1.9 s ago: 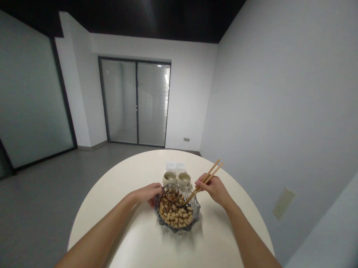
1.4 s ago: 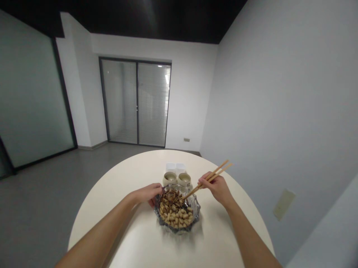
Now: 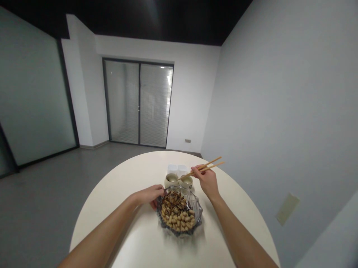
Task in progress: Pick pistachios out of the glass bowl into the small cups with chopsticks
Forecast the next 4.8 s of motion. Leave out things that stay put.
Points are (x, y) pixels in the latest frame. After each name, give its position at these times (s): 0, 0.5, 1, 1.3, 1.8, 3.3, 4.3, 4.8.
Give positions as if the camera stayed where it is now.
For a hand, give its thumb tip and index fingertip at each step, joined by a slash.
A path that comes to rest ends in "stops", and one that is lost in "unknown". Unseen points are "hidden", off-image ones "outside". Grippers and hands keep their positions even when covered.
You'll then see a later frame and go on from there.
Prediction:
pair of wooden chopsticks: (201, 170) (206, 183) (205, 184) (206, 184) (205, 168) (205, 185) (206, 169) (195, 173)
right hand: (192, 167)/(193, 170) (197, 182)/(199, 185) (195, 184)/(197, 187) (196, 183)/(198, 186) (195, 166)/(196, 169) (194, 186)/(197, 190) (197, 167)/(198, 170) (185, 171)/(187, 174)

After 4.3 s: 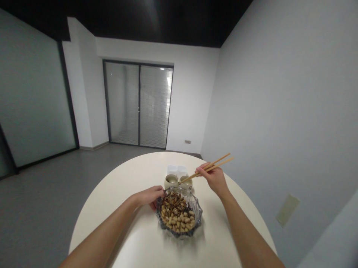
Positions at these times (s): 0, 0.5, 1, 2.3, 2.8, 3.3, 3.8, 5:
pair of wooden chopsticks: (206, 170) (194, 174) (208, 182) (204, 186) (203, 171) (194, 167) (208, 179) (205, 186)
right hand: (196, 167)/(197, 171) (185, 171)/(186, 175) (198, 180)/(200, 184) (194, 186)/(196, 191) (192, 171)/(194, 174) (184, 166)/(186, 169) (197, 176)/(198, 181) (196, 183)/(198, 187)

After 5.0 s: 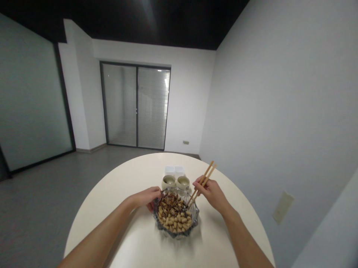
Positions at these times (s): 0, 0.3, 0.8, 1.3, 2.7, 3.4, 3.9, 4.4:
pair of wooden chopsticks: (201, 185) (200, 186) (201, 185) (198, 173) (199, 186) (194, 191) (197, 185) (186, 167)
right hand: (192, 183)/(194, 186) (192, 182)/(194, 186) (193, 181)/(195, 186) (189, 170)/(190, 174) (190, 185)/(191, 186) (185, 193)/(185, 196) (187, 186)/(186, 189) (176, 167)/(177, 170)

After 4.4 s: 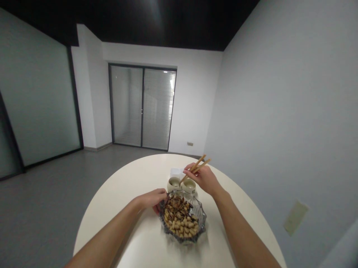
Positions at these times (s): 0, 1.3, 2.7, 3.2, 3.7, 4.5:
pair of wooden chopsticks: (194, 170) (195, 184) (203, 180) (211, 178) (204, 190) (202, 190)
glass bowl of mixed nuts: (183, 217) (175, 240) (177, 238) (181, 222) (181, 219) (181, 219)
left hand: (171, 200)/(169, 201) (163, 216)/(165, 212) (166, 213)/(166, 211) (167, 204)/(170, 201) (167, 203)/(171, 200) (169, 202)/(172, 197)
right hand: (183, 170)/(184, 173) (187, 184)/(187, 187) (193, 177)/(193, 180) (200, 175)/(201, 178) (195, 188)/(196, 190) (193, 190)/(194, 193)

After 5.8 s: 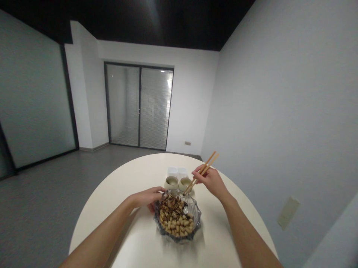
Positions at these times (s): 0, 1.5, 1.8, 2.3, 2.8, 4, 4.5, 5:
pair of wooden chopsticks: (200, 173) (201, 185) (201, 186) (200, 186) (203, 184) (203, 183) (200, 187) (200, 187)
right hand: (191, 171)/(194, 174) (192, 184)/(194, 187) (192, 184)/(194, 187) (192, 186)/(192, 187) (194, 181)/(194, 183) (194, 180)/(195, 183) (190, 186)/(191, 189) (190, 188)/(192, 191)

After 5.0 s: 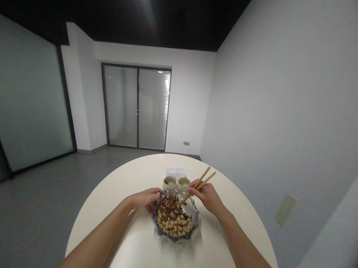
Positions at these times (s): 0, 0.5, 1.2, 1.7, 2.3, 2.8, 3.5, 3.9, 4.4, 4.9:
pair of wooden chopsticks: (197, 187) (198, 187) (196, 190) (201, 188) (200, 189) (199, 190) (200, 190) (204, 185) (192, 174) (199, 176)
right hand: (186, 187)/(188, 190) (188, 188)/(189, 190) (186, 191)/(187, 194) (192, 186)/(193, 190) (190, 189)/(192, 192) (189, 190)/(191, 193) (191, 189)/(194, 193) (192, 185)/(195, 188) (182, 171)/(182, 174) (190, 173)/(190, 176)

